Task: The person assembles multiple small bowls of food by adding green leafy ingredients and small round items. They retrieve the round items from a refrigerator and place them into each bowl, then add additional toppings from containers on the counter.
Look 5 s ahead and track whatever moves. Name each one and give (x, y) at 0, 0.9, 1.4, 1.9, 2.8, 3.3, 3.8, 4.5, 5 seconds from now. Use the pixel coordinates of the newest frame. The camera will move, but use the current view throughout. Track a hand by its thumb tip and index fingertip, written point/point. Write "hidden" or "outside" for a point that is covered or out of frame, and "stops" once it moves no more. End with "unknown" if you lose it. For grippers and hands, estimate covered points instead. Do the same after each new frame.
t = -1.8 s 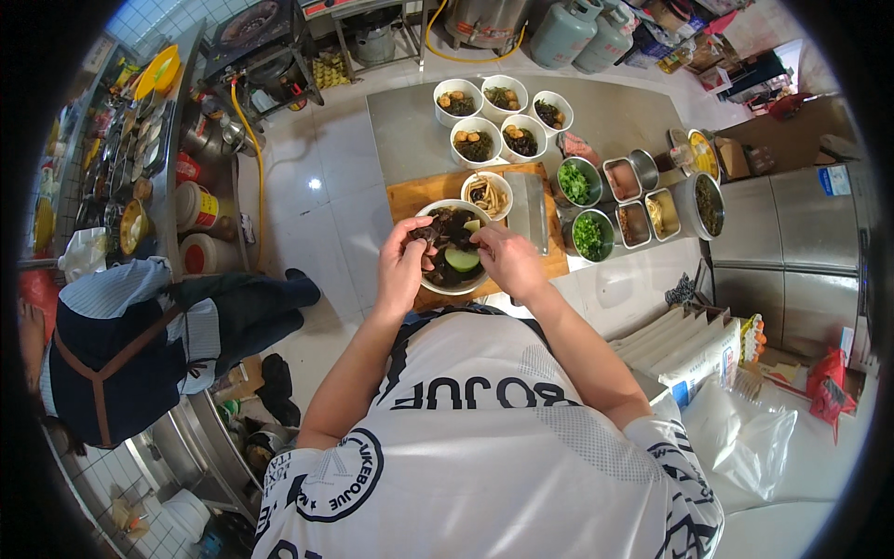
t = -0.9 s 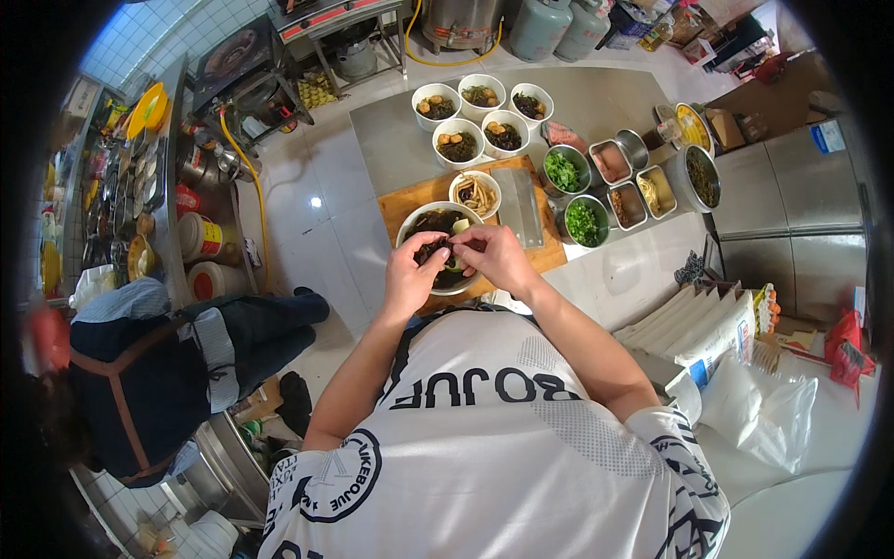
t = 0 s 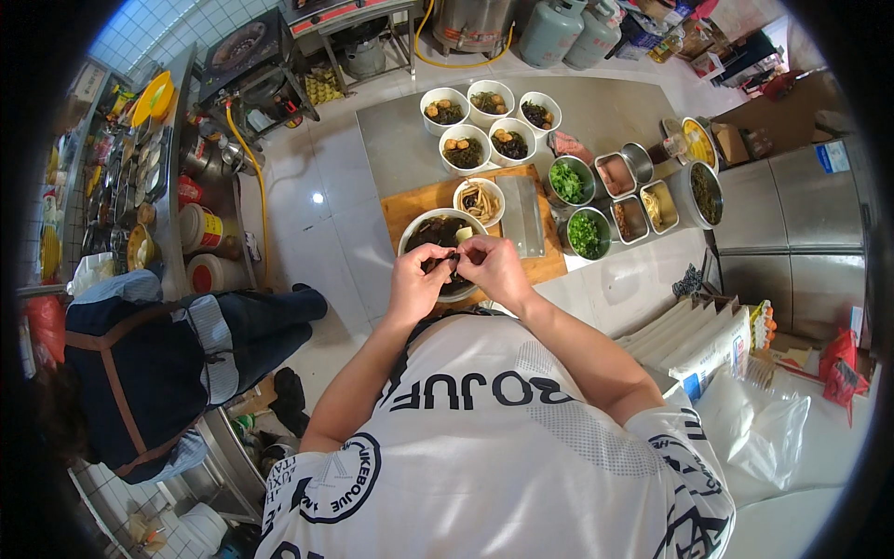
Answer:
clump of dark wood ear mushrooms: (441, 260) (437, 252) (432, 253) (435, 244) (450, 238) (508, 142) (485, 100) stops
left hand: (450, 262)/(452, 255) (434, 244)/(431, 238) (444, 250)/(443, 249) (412, 228)/(434, 229) (411, 221)/(452, 213) (442, 249)/(441, 237) (422, 266)/(417, 253) (388, 259)/(391, 253) (402, 263)/(402, 256)
right hand: (459, 260)/(459, 258) (467, 246)/(462, 239) (452, 254)/(452, 248) (477, 224)/(472, 223) (448, 234)/(451, 228) (504, 120)/(502, 125) (509, 82)/(500, 85) (463, 273)/(456, 270) (439, 264)/(431, 246)

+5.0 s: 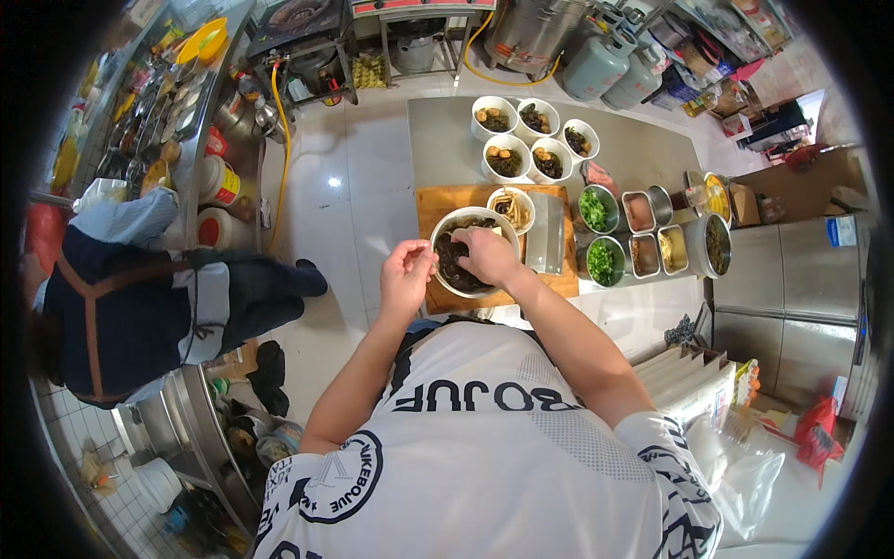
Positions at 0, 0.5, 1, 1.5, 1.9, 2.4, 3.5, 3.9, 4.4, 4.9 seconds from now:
small dark wood ear mushroom piece: hidden (476, 257) (518, 207) (529, 207) (527, 211) (515, 208) stops
left hand: (429, 252)/(430, 245) (463, 269)/(464, 242) (454, 269)/(454, 252) (451, 265)/(448, 252) (453, 267)/(450, 251) (444, 265)/(445, 247) (468, 254)/(475, 231) (453, 248)/(453, 233) (472, 259)/(469, 246) (475, 261)/(476, 247)
right hand: (462, 261)/(457, 243) (477, 275)/(471, 252) (514, 217)/(511, 209) (523, 216)/(521, 210) (526, 222)/(526, 215) (525, 225)/(522, 215) (488, 244)/(479, 235) (487, 248)/(483, 242) (482, 258)/(483, 249) (482, 259)/(482, 253)

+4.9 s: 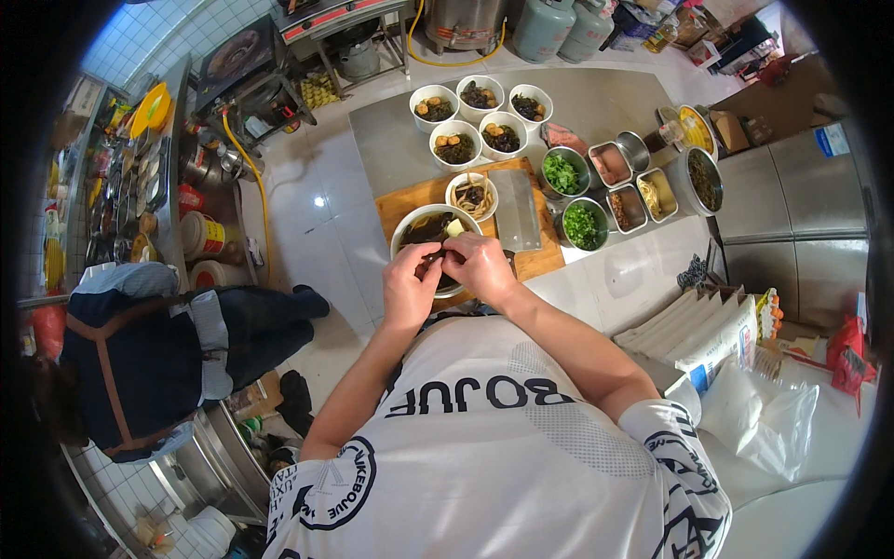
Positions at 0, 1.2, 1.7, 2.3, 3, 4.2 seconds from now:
dark wood ear mushroom pieces: (436, 256) (424, 252) (434, 256) (434, 253) (432, 239) (423, 238)
left hand: (440, 260)/(437, 245) (428, 259)/(424, 244) (436, 261)/(436, 245) (433, 257)/(432, 243) (425, 241)/(430, 227) (413, 247)/(414, 224)
right hand: (448, 256)/(445, 250) (444, 250)/(440, 244) (442, 252)/(447, 249) (442, 252)/(442, 247) (437, 239)/(439, 236) (449, 236)/(449, 234)

